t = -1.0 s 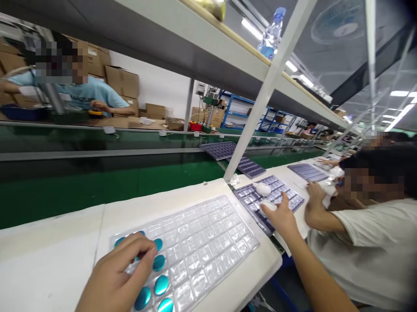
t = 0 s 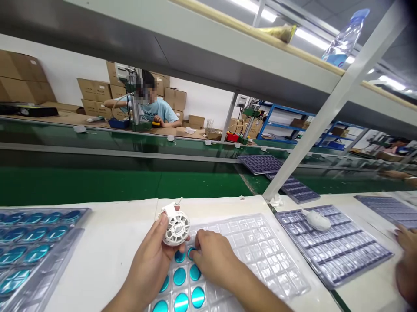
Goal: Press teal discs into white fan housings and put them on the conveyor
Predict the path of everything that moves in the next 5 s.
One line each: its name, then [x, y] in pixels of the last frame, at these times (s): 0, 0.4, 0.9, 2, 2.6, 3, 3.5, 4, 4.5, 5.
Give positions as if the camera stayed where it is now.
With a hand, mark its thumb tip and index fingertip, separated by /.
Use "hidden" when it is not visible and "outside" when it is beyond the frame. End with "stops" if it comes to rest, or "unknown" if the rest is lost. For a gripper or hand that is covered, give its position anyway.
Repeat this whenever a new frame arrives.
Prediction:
white fan housing: [176, 229] [184, 233] [188, 238] [191, 254] [176, 227] [164, 201] [144, 160] stops
white fan housing: hidden hidden hidden [333, 249] [333, 249] [330, 243] [203, 235] [178, 226] [193, 235] [197, 238]
teal disc: [192, 253] [195, 243] [193, 242] [189, 265] [171, 223] [158, 198] [145, 171] hidden hidden hidden
teal disc: [195, 272] [195, 272] [195, 272] [195, 272] [195, 272] [195, 272] [195, 272] [193, 271] [203, 247] [200, 246]
left hand: [169, 214]/[178, 208] [180, 219]/[182, 210] [182, 224]/[184, 217] [185, 248]/[182, 224] [175, 222]/[175, 217] unknown
right hand: [195, 254]/[195, 252] [198, 246]/[200, 245] [196, 246]/[195, 248] [189, 269]/[185, 232] [242, 238]/[241, 216] [325, 236]/[349, 233] [198, 247]/[214, 207] [196, 274]/[195, 267] [205, 247]/[208, 248] [203, 249]/[204, 250]

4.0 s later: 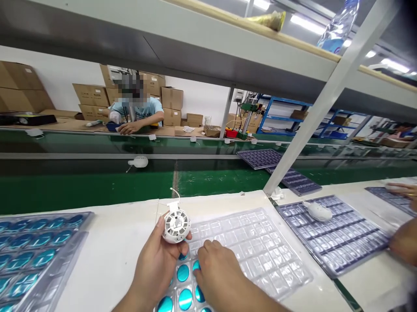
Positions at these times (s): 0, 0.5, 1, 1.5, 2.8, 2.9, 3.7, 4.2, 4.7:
white fan housing: [176, 225] [191, 233] [194, 236] [201, 243] [155, 194] [118, 167] stops
white fan housing: [319, 212] [319, 212] [319, 212] [319, 212] [322, 205] [312, 207] [177, 227] [180, 232] [187, 237]
teal disc: [196, 268] [203, 244] [200, 243] [196, 255] hidden hidden hidden hidden hidden
teal disc: [200, 293] [200, 293] [200, 293] [200, 293] [200, 293] [200, 293] [201, 293] [195, 237] [196, 240]
left hand: [167, 217]/[179, 215] [185, 226]/[186, 215] [189, 233]/[186, 220] [197, 250]/[194, 228] [158, 206]/[163, 202] [167, 209]/[172, 203] [169, 215]/[180, 223] [176, 221]/[186, 212] [188, 229]/[192, 217]
right hand: [199, 270]/[198, 263] [205, 244]/[208, 245] [203, 246]/[204, 247] [200, 261]/[189, 235] [320, 198]/[328, 195] unknown

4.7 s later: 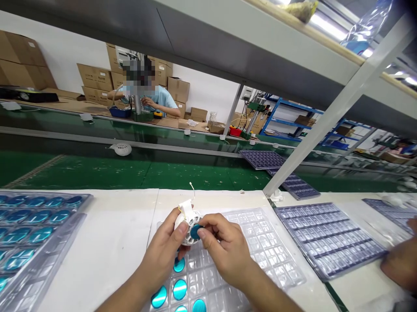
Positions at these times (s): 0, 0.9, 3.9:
white fan housing: [189, 227] [176, 214] [101, 153]
teal disc: [196, 231] [174, 209] hidden
left hand: [189, 220]/[192, 209] [171, 204]/[179, 211] [198, 232]/[192, 248]
right hand: [201, 233]/[198, 229] [203, 215]/[195, 208] [193, 249]/[191, 270]

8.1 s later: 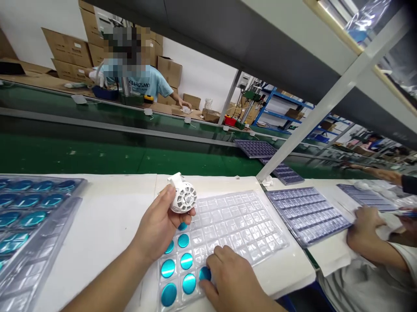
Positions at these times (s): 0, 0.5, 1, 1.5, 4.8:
white fan housing: [184, 197] [191, 212] [193, 218] [196, 220] hidden
teal disc: [205, 275] [205, 233] [199, 219] [194, 221] hidden
left hand: [176, 184]/[186, 190] [186, 192]/[192, 203] [190, 196]/[195, 204] [197, 213]/[200, 200] [163, 187]/[167, 180]
right hand: [208, 285]/[207, 275] [207, 241]/[211, 240] [203, 221]/[203, 221] [196, 224]/[201, 197] [291, 270]/[269, 248]

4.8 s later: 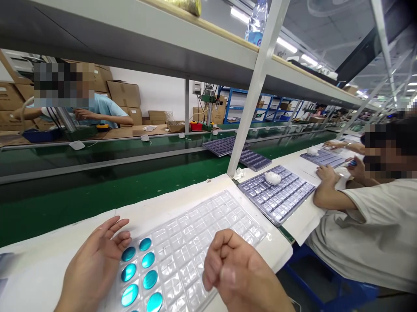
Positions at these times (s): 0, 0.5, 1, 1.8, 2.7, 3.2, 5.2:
white fan housing: [272, 178] [272, 178] [268, 174] [95, 234] [128, 241] [128, 238] [98, 173]
white fan housing: hidden hidden hidden hidden [246, 189] [246, 189] [270, 180]
teal disc: [145, 244] [145, 244] [145, 244] [144, 251] [138, 243] [135, 244] hidden
right hand: [222, 277]/[214, 258] [281, 174]/[283, 173] [264, 173]/[267, 175] [143, 254]/[144, 251] [144, 241]/[141, 242] [138, 241]/[149, 226] [268, 177]/[277, 172]

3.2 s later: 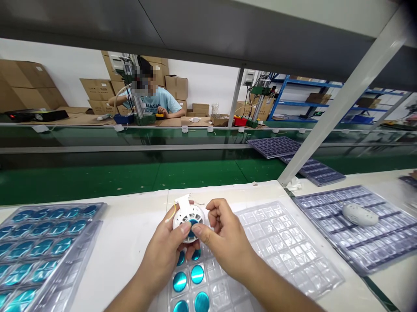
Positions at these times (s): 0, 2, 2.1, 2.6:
white fan housing: [189, 222] [165, 152] stops
white fan housing: [360, 214] [361, 202] [353, 202] [164, 215]
right hand: [195, 226]/[203, 214] [352, 197]/[369, 193] [327, 197]/[353, 188] [198, 234]/[194, 236]

